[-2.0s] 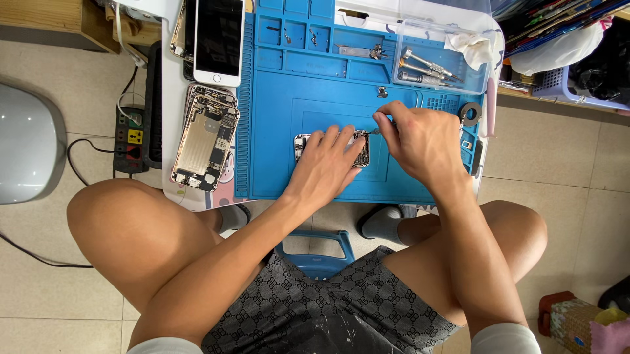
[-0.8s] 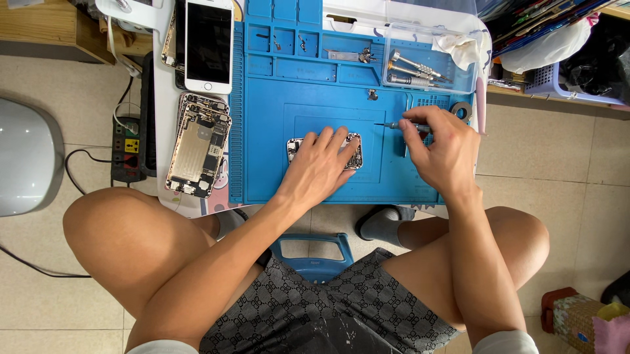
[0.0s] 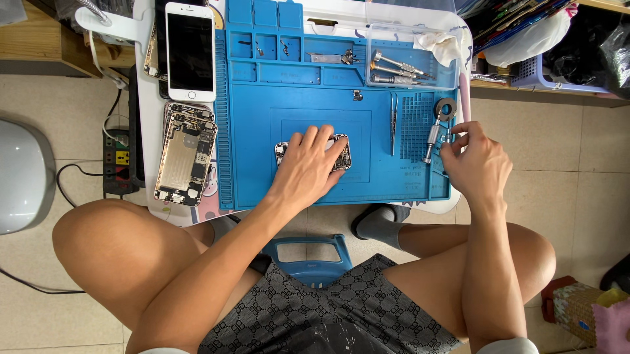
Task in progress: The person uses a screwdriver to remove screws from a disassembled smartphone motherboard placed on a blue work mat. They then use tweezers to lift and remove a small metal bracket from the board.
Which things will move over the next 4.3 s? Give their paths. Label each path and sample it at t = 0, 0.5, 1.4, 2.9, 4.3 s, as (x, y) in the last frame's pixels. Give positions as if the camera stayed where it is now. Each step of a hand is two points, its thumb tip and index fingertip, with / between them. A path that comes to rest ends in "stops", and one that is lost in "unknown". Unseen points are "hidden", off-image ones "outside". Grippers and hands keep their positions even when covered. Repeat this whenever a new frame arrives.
blue precision screwdriver: (450, 152) (446, 151) (436, 147) stops
silver precision screwdriver: (432, 139) (433, 135) (391, 121) (364, 122) (368, 134)
right hand: (450, 147)/(454, 136) (432, 140)/(441, 148) (395, 116)/(393, 116) (347, 111)/(362, 112) (360, 130)/(358, 134)

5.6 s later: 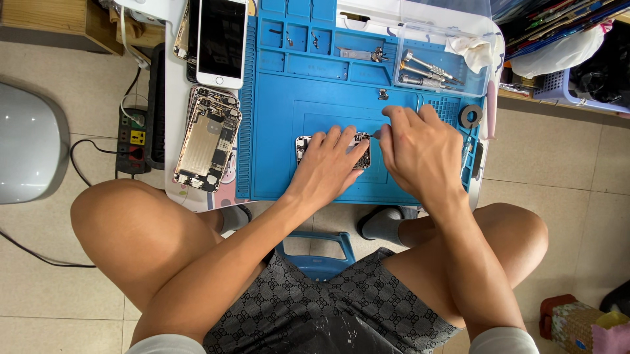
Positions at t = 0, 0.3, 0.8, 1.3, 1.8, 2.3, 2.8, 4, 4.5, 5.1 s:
silver precision screwdriver: (393, 134) (392, 135) (391, 133) (390, 134) (393, 133) (393, 130) (398, 130) (407, 132) (448, 125) (464, 137)
left hand: (359, 170)/(364, 144) (359, 171)/(363, 144) (360, 170)/(364, 144) (359, 171)/(364, 144) (321, 180)/(328, 135) (299, 179)/(299, 140) (316, 180)/(314, 139) (314, 185)/(316, 143) (302, 175)/(310, 138) (304, 182)/(313, 139)
right hand: (387, 121)/(386, 118) (384, 128)/(386, 129) (381, 125)/(383, 123) (378, 128)/(379, 125) (382, 127)/(383, 123) (385, 124)/(386, 116) (386, 122)/(388, 120) (395, 131)/(395, 122) (438, 122)/(447, 115) (462, 136)/(472, 129)

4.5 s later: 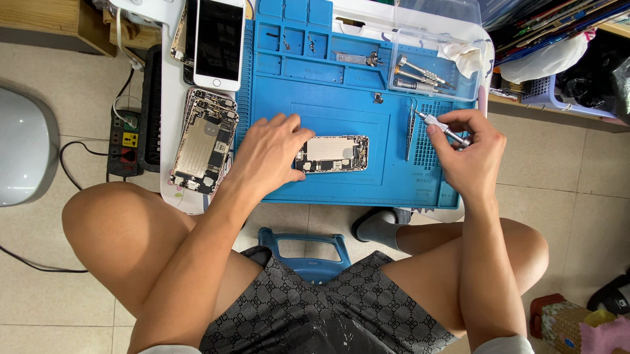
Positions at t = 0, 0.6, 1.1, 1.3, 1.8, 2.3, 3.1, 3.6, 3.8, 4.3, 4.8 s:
opened smartphone with exposed motherboard: (330, 154) (331, 154) (332, 153) (333, 153) (332, 153) (332, 153) (332, 146) (333, 159) (336, 161) (345, 163) (345, 165)
silver precision screwdriver: (441, 128) (457, 140) (459, 148) (456, 149) (455, 146) (456, 147) (446, 143) stops
left hand: (298, 178)/(306, 141) (300, 184)/(309, 141) (358, 180)/(360, 142) (360, 179)/(363, 142) (361, 173)/(366, 140) (359, 173)/(364, 143) (337, 160)/(341, 127) (337, 159)/(338, 124) (338, 160)/(341, 127) (341, 159)/(345, 134) (341, 163)/(345, 137)
right hand: (432, 125)/(440, 118) (455, 139)/(465, 132) (455, 150)/(461, 144) (452, 151)/(458, 144) (452, 148)/(458, 141) (451, 149)/(458, 140) (434, 127)/(444, 126) (406, 124)/(413, 116) (409, 124)/(415, 115) (387, 100)/(388, 99) (382, 100)/(383, 96)

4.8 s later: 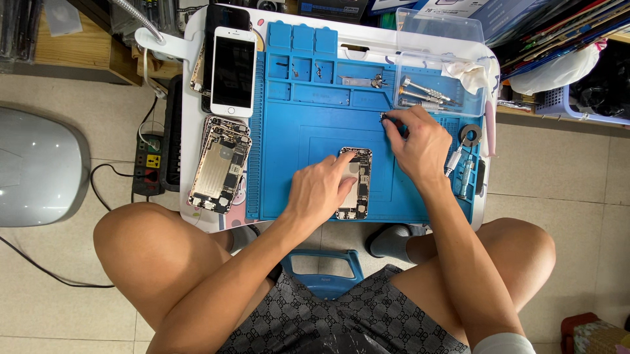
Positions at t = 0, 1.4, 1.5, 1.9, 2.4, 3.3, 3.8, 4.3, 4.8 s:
small dark phone camera module: (384, 118) (383, 125) (388, 122) (390, 142) (379, 147) (365, 151) stops
right hand: (389, 120)/(389, 116) (387, 125)/(387, 124) (391, 127)/(389, 121) (396, 147)/(387, 140) (386, 147)/(379, 149) (369, 149)/(368, 151) (368, 149)/(366, 148) stops

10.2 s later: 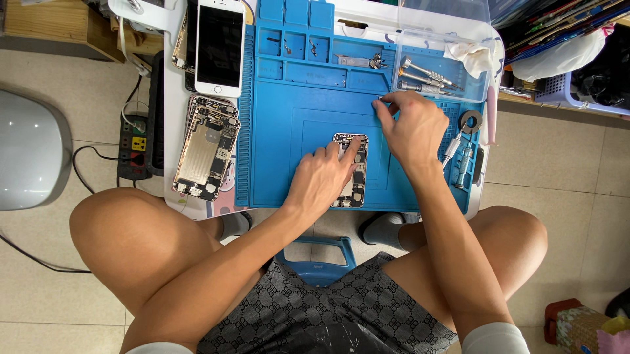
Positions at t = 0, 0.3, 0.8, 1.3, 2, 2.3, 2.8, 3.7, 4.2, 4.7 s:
small metal bracket: (379, 99) (386, 100) (384, 142) (386, 144) (372, 139) (363, 140) stops
right hand: (380, 101)/(385, 100) (390, 102)/(388, 106) (388, 141)/(394, 145) (390, 146)/(393, 143) (371, 140)/(378, 142) (364, 141)/(371, 144) (363, 139)/(368, 142) stops

